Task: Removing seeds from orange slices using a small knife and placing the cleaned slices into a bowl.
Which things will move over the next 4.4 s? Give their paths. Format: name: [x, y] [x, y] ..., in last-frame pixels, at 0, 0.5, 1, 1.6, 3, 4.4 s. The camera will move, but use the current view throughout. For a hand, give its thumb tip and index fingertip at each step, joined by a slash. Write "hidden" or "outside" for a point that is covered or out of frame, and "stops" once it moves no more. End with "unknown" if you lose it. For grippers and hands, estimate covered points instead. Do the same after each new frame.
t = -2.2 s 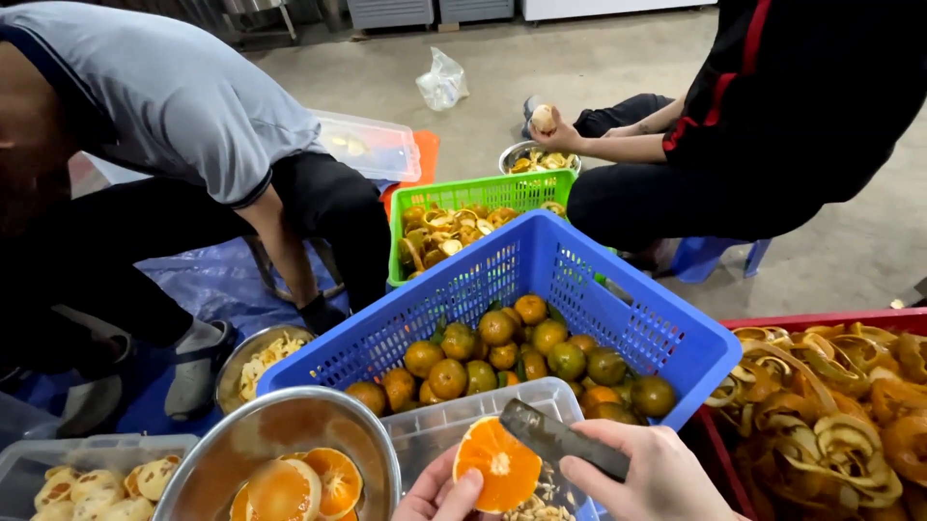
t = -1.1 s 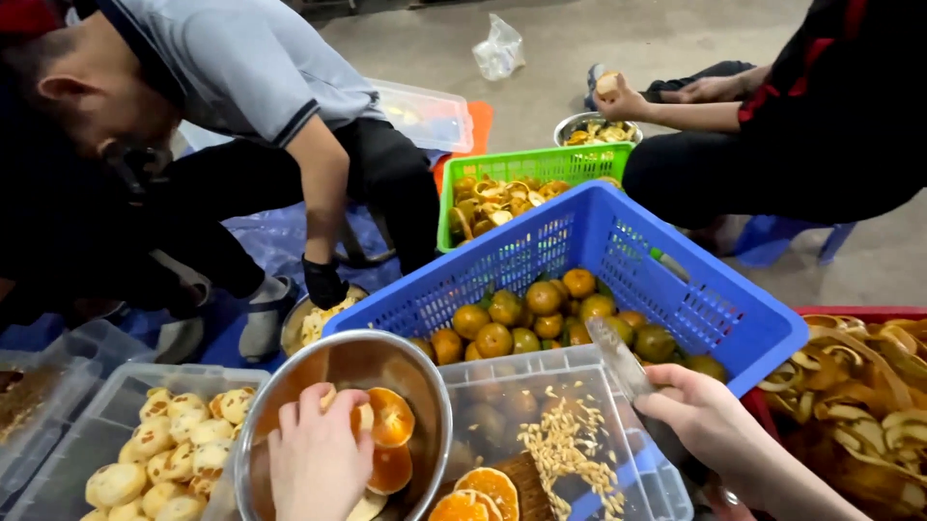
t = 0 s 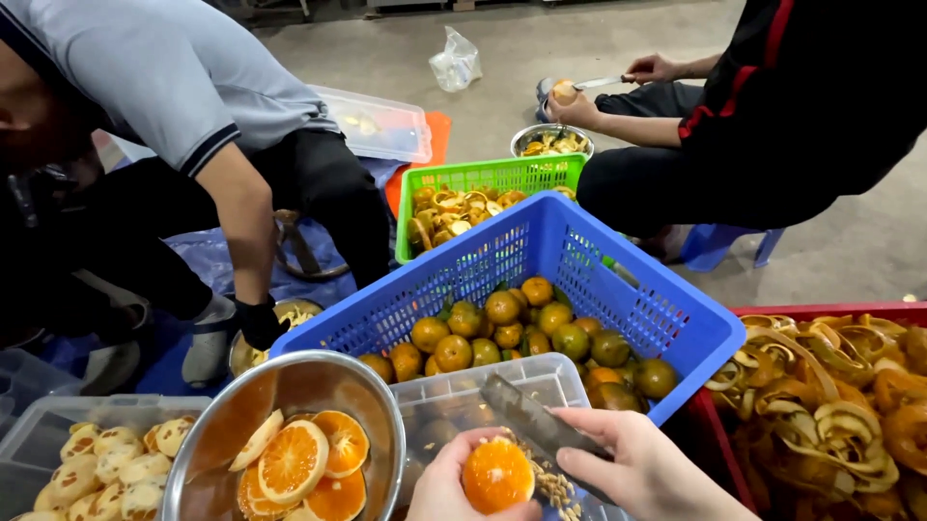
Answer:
knife with dark blade and pink handle: [550, 430] [559, 425] [569, 414] [568, 424] [563, 425] [557, 442]
small peeled orange slice: [497, 476] [503, 456] [333, 414] [341, 423] stops
peeled orange slice: hidden hidden outside outside [490, 436] [486, 433]
left hand: [531, 503]/[508, 439] [494, 458]/[484, 413] [312, 425]/[322, 389] outside/[439, 515] [493, 430]/[491, 417] [486, 427]/[492, 418]
right hand: [555, 456]/[530, 422] [568, 449]/[552, 409] [579, 439]/[571, 403] [579, 447]/[569, 413] [576, 434]/[562, 409] [573, 448]/[555, 429]

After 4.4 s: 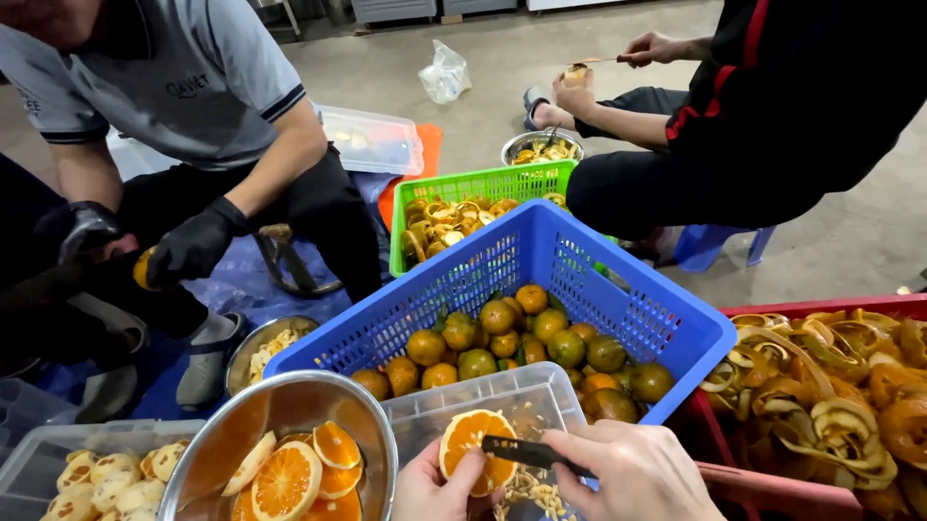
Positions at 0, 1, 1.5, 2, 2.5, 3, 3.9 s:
knife with dark blade and pink handle: [550, 457] [564, 440] [563, 439] [537, 435] [538, 457] [561, 442] [555, 462]
left hand: [479, 445]/[485, 435] [494, 453]/[499, 443] [494, 451]/[503, 454] [426, 431]/[420, 445] [470, 436]/[469, 436] [490, 450]/[491, 432] [484, 446]/[493, 439]
right hand: [566, 463]/[547, 445] [576, 445]/[561, 431] [576, 444]/[563, 429] [514, 433]/[498, 404] [553, 478]/[531, 442] [577, 451]/[563, 437] [572, 463]/[558, 457]

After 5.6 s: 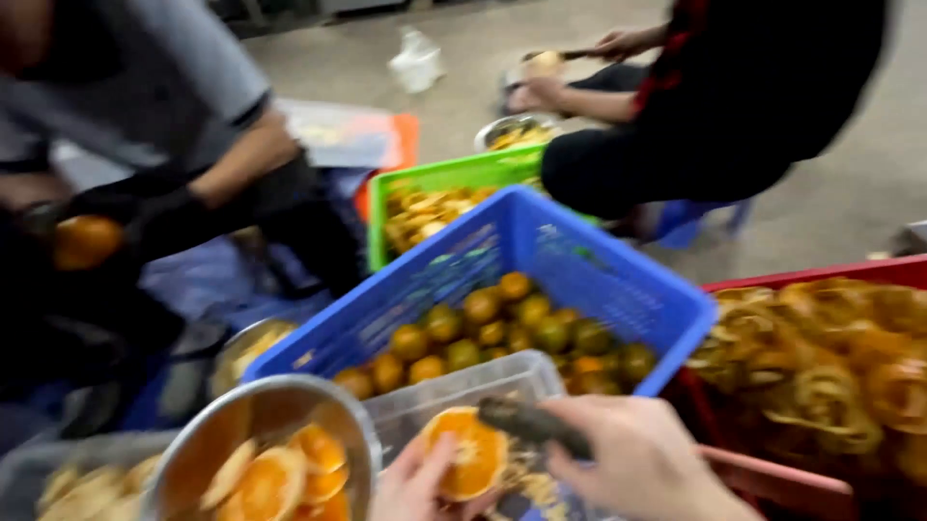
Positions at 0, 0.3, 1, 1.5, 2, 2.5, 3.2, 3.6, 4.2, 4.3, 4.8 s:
knife with dark blade and pink handle: [547, 427] [534, 432] [534, 446] [532, 441] [545, 435] [537, 436] [533, 466] [535, 453] [529, 447] [528, 455] [556, 442]
peeled orange slice: [465, 453] [466, 454] [464, 467] [461, 460] [452, 448] [458, 457] [465, 466] [466, 458] [462, 451] [466, 456] [439, 437]
left hand: [458, 443]/[463, 424] [469, 454]/[471, 435] [468, 450]/[477, 445] [453, 439]/[472, 443] [454, 442]/[460, 432] [469, 451]/[462, 435] [473, 472]/[475, 442] [452, 451]/[469, 435] [452, 445]/[464, 429] [455, 448]/[466, 431] [433, 440]/[435, 420]
right hand: [555, 449]/[535, 415] [553, 450]/[541, 416] [549, 446]/[534, 432] [548, 445]/[535, 430] [564, 443]/[549, 423] [549, 442]/[540, 422] [555, 464]/[548, 458] [552, 459]/[538, 446] [548, 450]/[539, 444] [546, 455]/[535, 448] [574, 457]/[567, 446]

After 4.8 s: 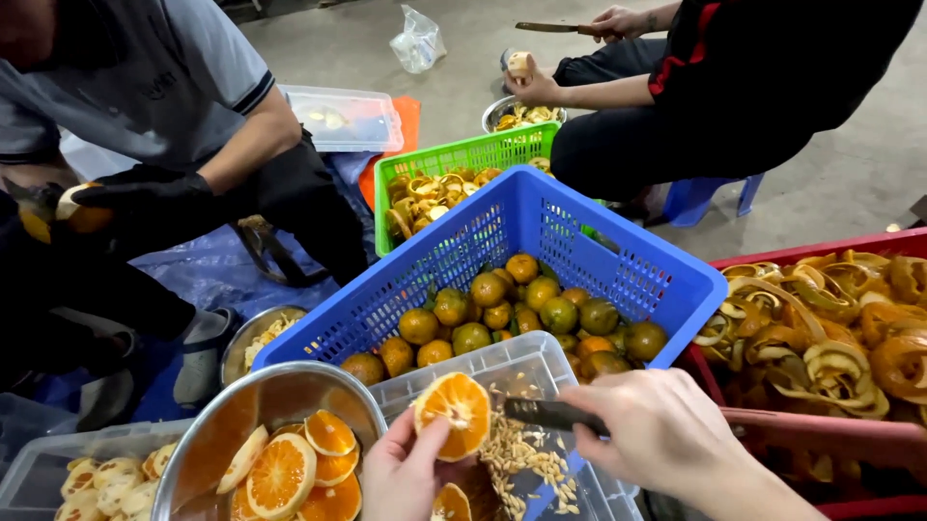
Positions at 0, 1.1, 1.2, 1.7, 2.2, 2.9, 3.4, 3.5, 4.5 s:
knife with dark blade and pink handle: [568, 417] [538, 436] [538, 444] [568, 435] [544, 419] [543, 421] [549, 440] [550, 421] [552, 405]
peeled orange slice: [452, 415] [472, 425] [470, 421] [464, 428] [476, 432] [476, 438] [478, 435] [480, 435] [486, 437]
left hand: [447, 418]/[448, 399] [455, 416]/[469, 406] [453, 417]/[469, 404] [461, 420]/[465, 405] [469, 420]/[476, 411] [466, 420]/[480, 410] [467, 427]/[482, 414] [465, 422]/[479, 413] [476, 433]/[486, 415]
right hand: [586, 431]/[579, 421] [552, 439]/[543, 432] [554, 445]/[546, 441] [595, 450]/[587, 444] [558, 433]/[541, 403] [557, 432]/[537, 416] [565, 440]/[559, 434] [570, 427]/[555, 416] [567, 418]/[552, 392]

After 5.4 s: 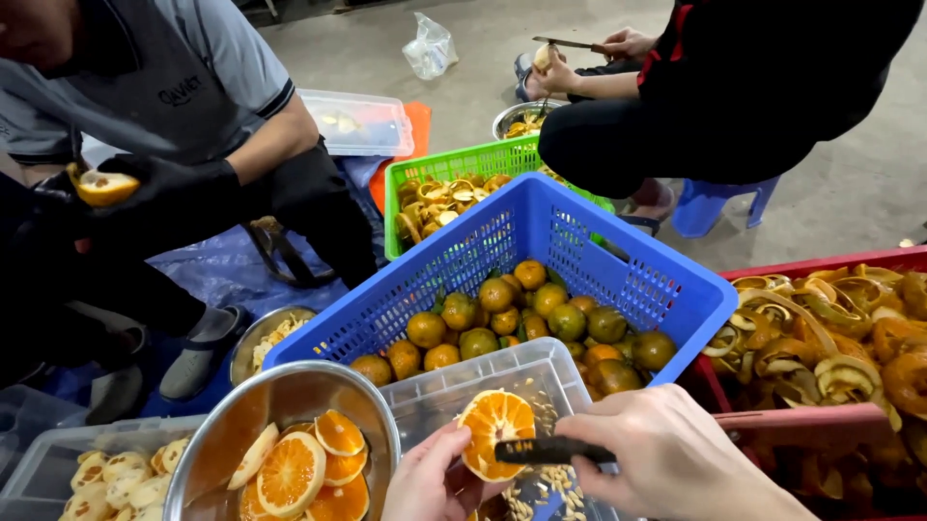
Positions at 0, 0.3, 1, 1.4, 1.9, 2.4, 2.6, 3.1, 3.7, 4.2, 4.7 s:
knife with dark blade and pink handle: [562, 452] [543, 442] [562, 459] [576, 465] [560, 479] [570, 412] [595, 430] [619, 444] [607, 476] [557, 455] [583, 457]
peeled orange slice: [495, 434] [502, 436] [492, 426] [481, 420] [482, 427] [495, 414] [496, 424] [453, 480] [440, 501] [438, 491] [447, 471]
left hand: [464, 424]/[477, 420] [470, 423]/[491, 420] [459, 418]/[464, 417] [449, 417]/[450, 416] [456, 417]/[470, 406] [491, 455]/[491, 428] [496, 479]/[491, 433] [445, 511]/[436, 465] outside/[422, 466] outside/[421, 469] [440, 516]/[424, 448]
right hand: [580, 457]/[563, 442] [561, 451]/[547, 437] [574, 476]/[560, 462] [605, 476]/[590, 459] [595, 490]/[588, 482] [576, 449]/[560, 431] [579, 455]/[552, 417] [621, 471]/[606, 443] [621, 498]/[617, 465] [591, 485]/[587, 457] [610, 494]/[595, 445]

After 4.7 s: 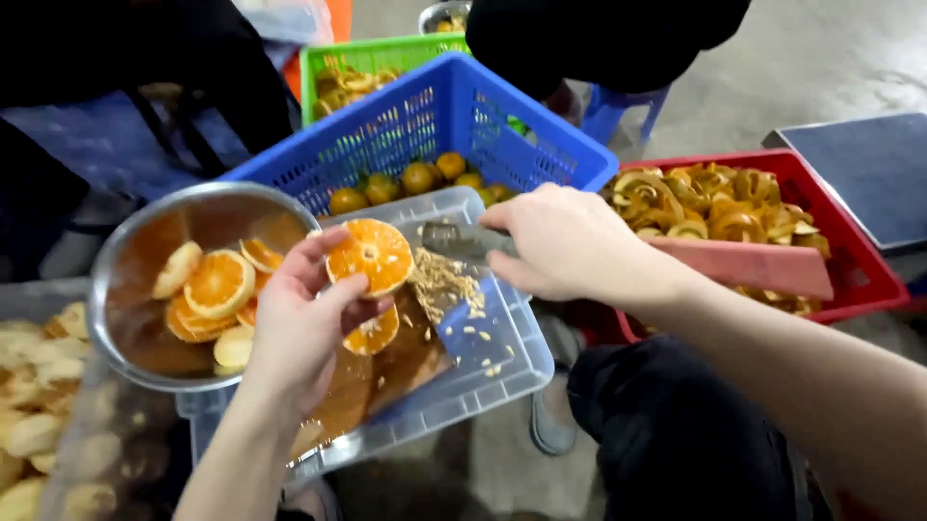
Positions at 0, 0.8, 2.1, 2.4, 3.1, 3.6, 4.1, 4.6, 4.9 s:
knife with dark blade and pink handle: [478, 243] [483, 238] [456, 218] [458, 223] [449, 232] [456, 236] [456, 231] [453, 234] [466, 220]
peeled orange slice: [368, 259] [376, 201] [398, 253] [394, 248] [394, 252] [396, 253] [392, 253] [395, 239] [402, 234]
left hand: [361, 287]/[348, 246] [369, 237]/[351, 183] [408, 246]/[388, 246] [405, 244]/[389, 236] [402, 248]/[388, 239] [407, 255]/[389, 241] [401, 247]/[386, 240] [404, 238]/[392, 226] [403, 237]/[402, 222]
right hand: [495, 260]/[489, 240] [503, 266]/[491, 239] [451, 232]/[453, 212] [457, 233]/[458, 213] [450, 239]/[449, 221] [455, 241]/[457, 226] [458, 237]/[461, 225] [456, 242]/[455, 223] [468, 229]/[464, 211]

